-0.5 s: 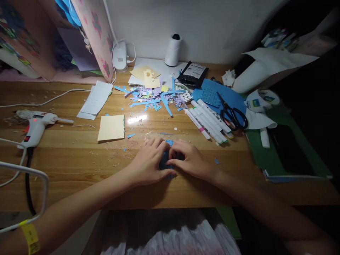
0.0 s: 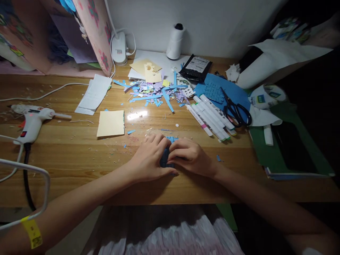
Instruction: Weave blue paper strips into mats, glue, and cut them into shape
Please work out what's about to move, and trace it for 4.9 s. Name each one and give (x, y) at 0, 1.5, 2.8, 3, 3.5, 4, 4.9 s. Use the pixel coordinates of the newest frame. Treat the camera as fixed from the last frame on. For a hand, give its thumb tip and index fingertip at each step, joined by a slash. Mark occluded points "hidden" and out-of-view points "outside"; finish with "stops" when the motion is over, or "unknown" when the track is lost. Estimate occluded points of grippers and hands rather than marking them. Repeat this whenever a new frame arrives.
left hand: (179, 172)/(170, 152) (179, 172)/(170, 152) (177, 167)/(171, 152) (165, 143)/(163, 143) (158, 141)/(151, 138) (153, 160)/(151, 142) (151, 129)/(150, 132)
right hand: (168, 160)/(170, 162) (172, 160)/(174, 162) (188, 135)/(194, 134) (194, 126)/(202, 124) (164, 160)/(164, 159) (157, 163)/(157, 166) (190, 123)/(187, 124)

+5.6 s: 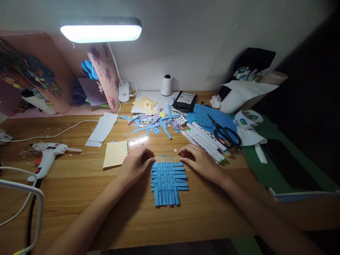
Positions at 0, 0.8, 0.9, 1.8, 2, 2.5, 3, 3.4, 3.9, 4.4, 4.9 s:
strip of clear tape: hidden hidden hidden (163, 161) (164, 161) (165, 160) (168, 158) (174, 157) (180, 156) (186, 153) (187, 153)
left hand: (154, 159)/(154, 157) (161, 159)/(155, 150) (159, 164)/(153, 152) (157, 165)/(154, 155) (157, 166)/(154, 156) (156, 165)/(152, 159) stops
right hand: (180, 158)/(180, 156) (158, 159)/(156, 159) (158, 159)/(156, 160) (163, 159)/(162, 161) (164, 157)/(162, 158) (167, 156)/(165, 158) (174, 154)/(173, 156) (181, 152)/(182, 152) (187, 152)/(188, 153) (193, 146)/(196, 148) (195, 145)/(199, 147)

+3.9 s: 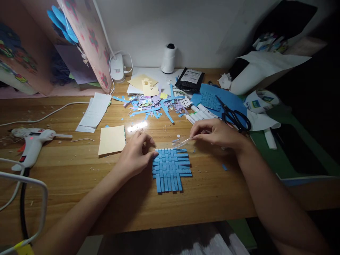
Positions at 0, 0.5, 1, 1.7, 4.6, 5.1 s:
strip of clear tape: (183, 142) (190, 139) (191, 138) (248, 94) (296, 95) hidden
left hand: (157, 151)/(153, 146) (157, 151)/(153, 146) (156, 151)/(153, 146) (155, 150)/(152, 145) (164, 154)/(163, 150) (164, 156)/(163, 150)
right hand: (191, 138)/(192, 139) (199, 131)/(201, 132) (201, 130)/(205, 132) (259, 97)/(272, 92) (303, 85)/(306, 82) (274, 96)/(275, 96)

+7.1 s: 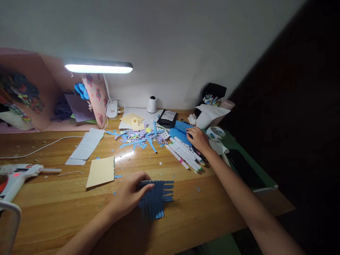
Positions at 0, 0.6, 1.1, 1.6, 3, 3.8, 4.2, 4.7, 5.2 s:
blue woven paper mat with loose strip ends: (155, 196) (154, 195) (155, 195) (155, 196) (159, 170) (163, 160) (157, 173) (158, 171) (159, 166)
left hand: (153, 183)/(150, 187) (151, 191)/(150, 185) (153, 194)/(152, 188) (151, 199)/(151, 191) (147, 171)/(141, 186) (105, 148)/(111, 145) (147, 174)/(145, 183) (146, 174)/(144, 184) (139, 171)/(145, 170)
right hand: (185, 132)/(185, 132) (193, 131)/(192, 136) (170, 169)/(167, 169) (161, 198)/(167, 196) (164, 174)/(165, 177) (170, 164)/(167, 165) (162, 176)/(164, 181) (163, 174)/(165, 178) (167, 169)/(169, 175)

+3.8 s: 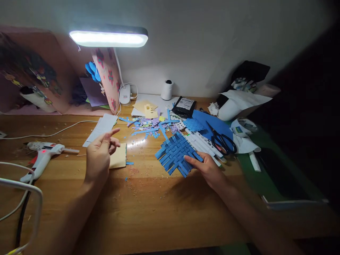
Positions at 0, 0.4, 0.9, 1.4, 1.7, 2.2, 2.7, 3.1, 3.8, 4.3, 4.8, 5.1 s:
blue woven paper mat with loose strip ends: (177, 152) (170, 165) (170, 163) (173, 158) (178, 151) (163, 163) (167, 160) (162, 162) (165, 159) stops
white hot glue gun: (45, 152) (45, 152) (45, 152) (45, 152) (45, 152) (45, 152) (45, 152) (60, 157) (193, 148) (203, 152) (198, 160) (196, 161)
left hand: (115, 134)/(122, 131) (158, 165)/(156, 173) (157, 164)/(154, 174) (150, 160)/(156, 160) (140, 151)/(143, 144) (129, 157)/(132, 147) (51, 176)/(32, 175) (58, 179)/(51, 187) (165, 176)/(162, 165) (165, 169)/(164, 164) (163, 169)/(165, 166) (164, 171)/(165, 165)
right hand: (185, 157)/(181, 157) (175, 169)/(176, 174) (177, 167)/(178, 171) (181, 162)/(183, 168) (186, 156)/(187, 156) (171, 176)/(168, 180) (183, 161)/(184, 160) (189, 195)/(191, 178) (188, 156)/(184, 162) (197, 161)/(191, 162) (190, 170)/(194, 188) (189, 171)/(192, 190)

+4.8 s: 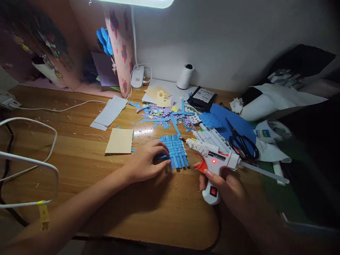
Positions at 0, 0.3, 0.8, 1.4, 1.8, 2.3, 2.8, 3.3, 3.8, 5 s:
blue woven paper mat with loose strip ends: (174, 150) (173, 151) (173, 151) (164, 150) (163, 149) (163, 150) (163, 150) (165, 151) stops
white hot glue gun: (214, 159) (211, 161) (213, 161) (220, 168) (196, 172) (192, 170) (192, 168) (206, 164) (214, 159) (209, 165)
left hand: (170, 162)/(172, 159) (171, 165)/(172, 158) (168, 152)/(167, 153) (159, 155)/(157, 155) (157, 153)/(157, 153) (157, 153)/(156, 153) (157, 154)/(157, 154) (159, 158)/(159, 159) (161, 159)/(162, 161) (164, 150)/(163, 154)
right hand: (202, 169)/(203, 189) (201, 170)/(201, 191) (202, 170)/(203, 190) (207, 177)/(194, 176) (189, 181)/(187, 188) (186, 180)/(187, 188) (186, 178)/(187, 190) (201, 171)/(196, 187) (207, 165)/(195, 169) (200, 174)/(195, 179)

